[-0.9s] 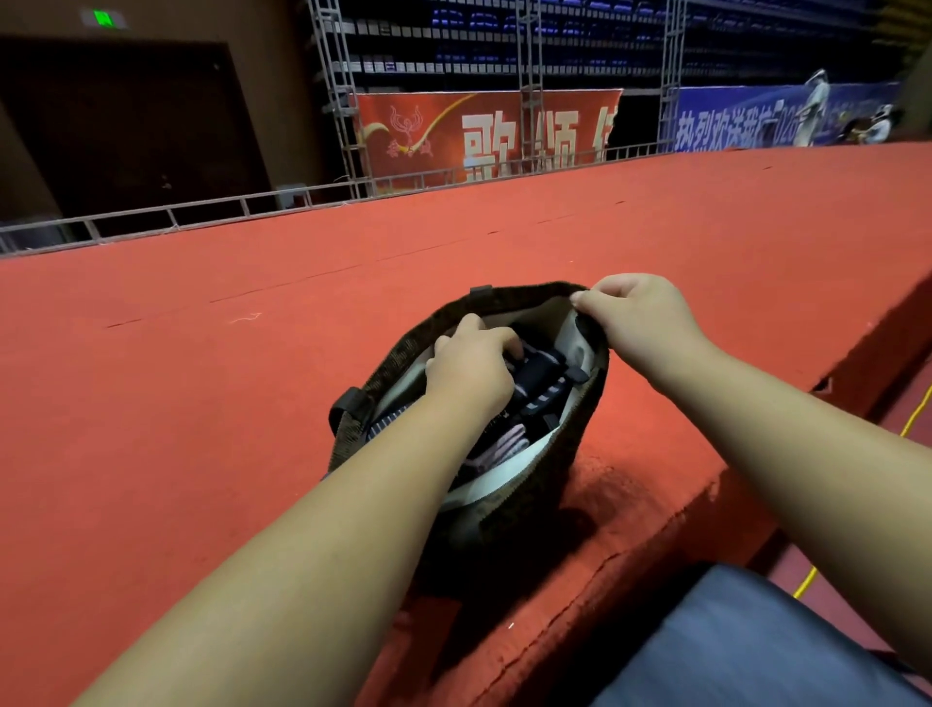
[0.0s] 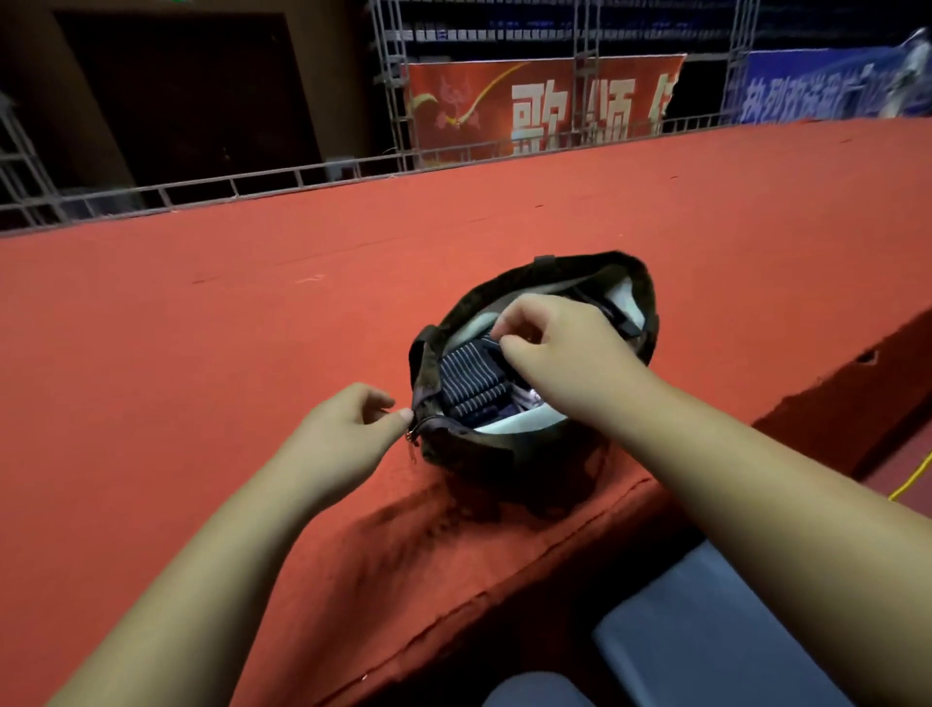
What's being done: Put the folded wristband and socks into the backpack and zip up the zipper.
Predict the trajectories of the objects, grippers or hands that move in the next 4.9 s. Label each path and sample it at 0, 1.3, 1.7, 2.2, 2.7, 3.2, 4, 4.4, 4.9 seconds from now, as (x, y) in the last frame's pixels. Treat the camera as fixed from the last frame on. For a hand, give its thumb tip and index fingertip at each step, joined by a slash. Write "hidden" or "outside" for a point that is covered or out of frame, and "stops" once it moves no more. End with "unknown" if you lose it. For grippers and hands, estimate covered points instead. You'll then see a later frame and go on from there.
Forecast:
leopard-print tote bag: (527, 382) (517, 386) (505, 400) (509, 387) (507, 391) (542, 382) (525, 387) stops
left hand: (413, 412)/(393, 407) (378, 427)/(386, 417) (352, 413)/(357, 403) (324, 429)/(325, 416) (366, 403)/(362, 394) (484, 400)/(483, 374) (438, 412)/(430, 392) (463, 402)/(437, 384) (454, 375)/(455, 377)
right hand: (514, 340)/(499, 339) (396, 428)/(411, 434) (396, 371)/(396, 382) (468, 352)/(469, 362) (567, 297)/(568, 316) (632, 271)/(631, 286) (610, 338)/(584, 291) (633, 326)/(582, 261) (602, 312)/(588, 306)

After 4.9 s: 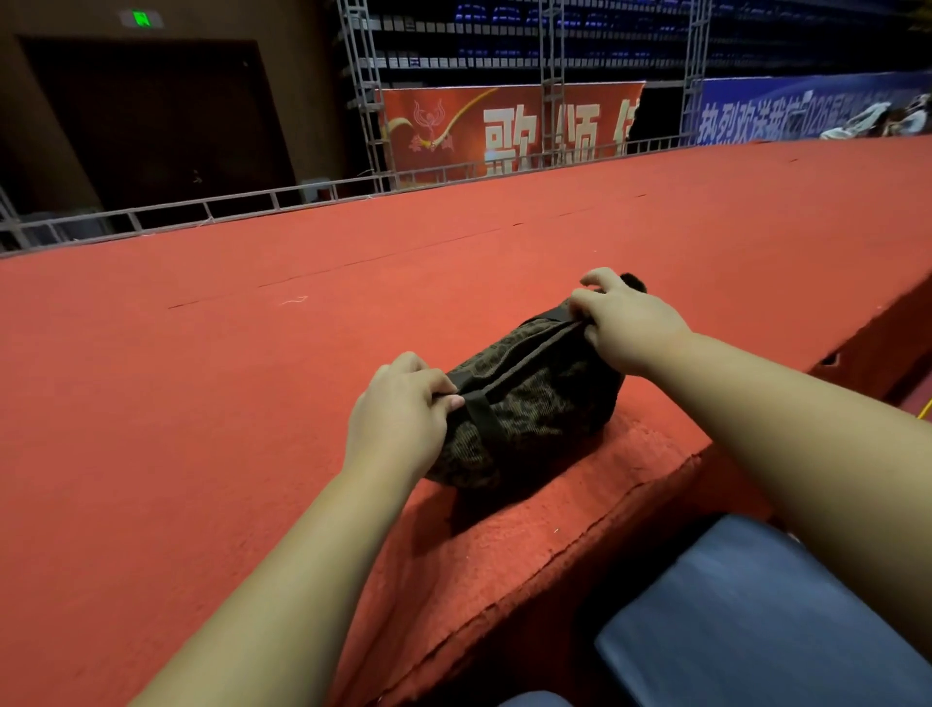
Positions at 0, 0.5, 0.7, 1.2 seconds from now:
leopard-print tote bag: (527, 401) (558, 421) (598, 426) (778, 504)
left hand: (455, 389)/(456, 392) (438, 309)/(440, 316) (470, 301)/(471, 325) (685, 391)/(678, 408)
right hand: (591, 325)/(578, 319) (641, 259)/(621, 256) (694, 242)/(672, 239) (911, 314)/(872, 304)

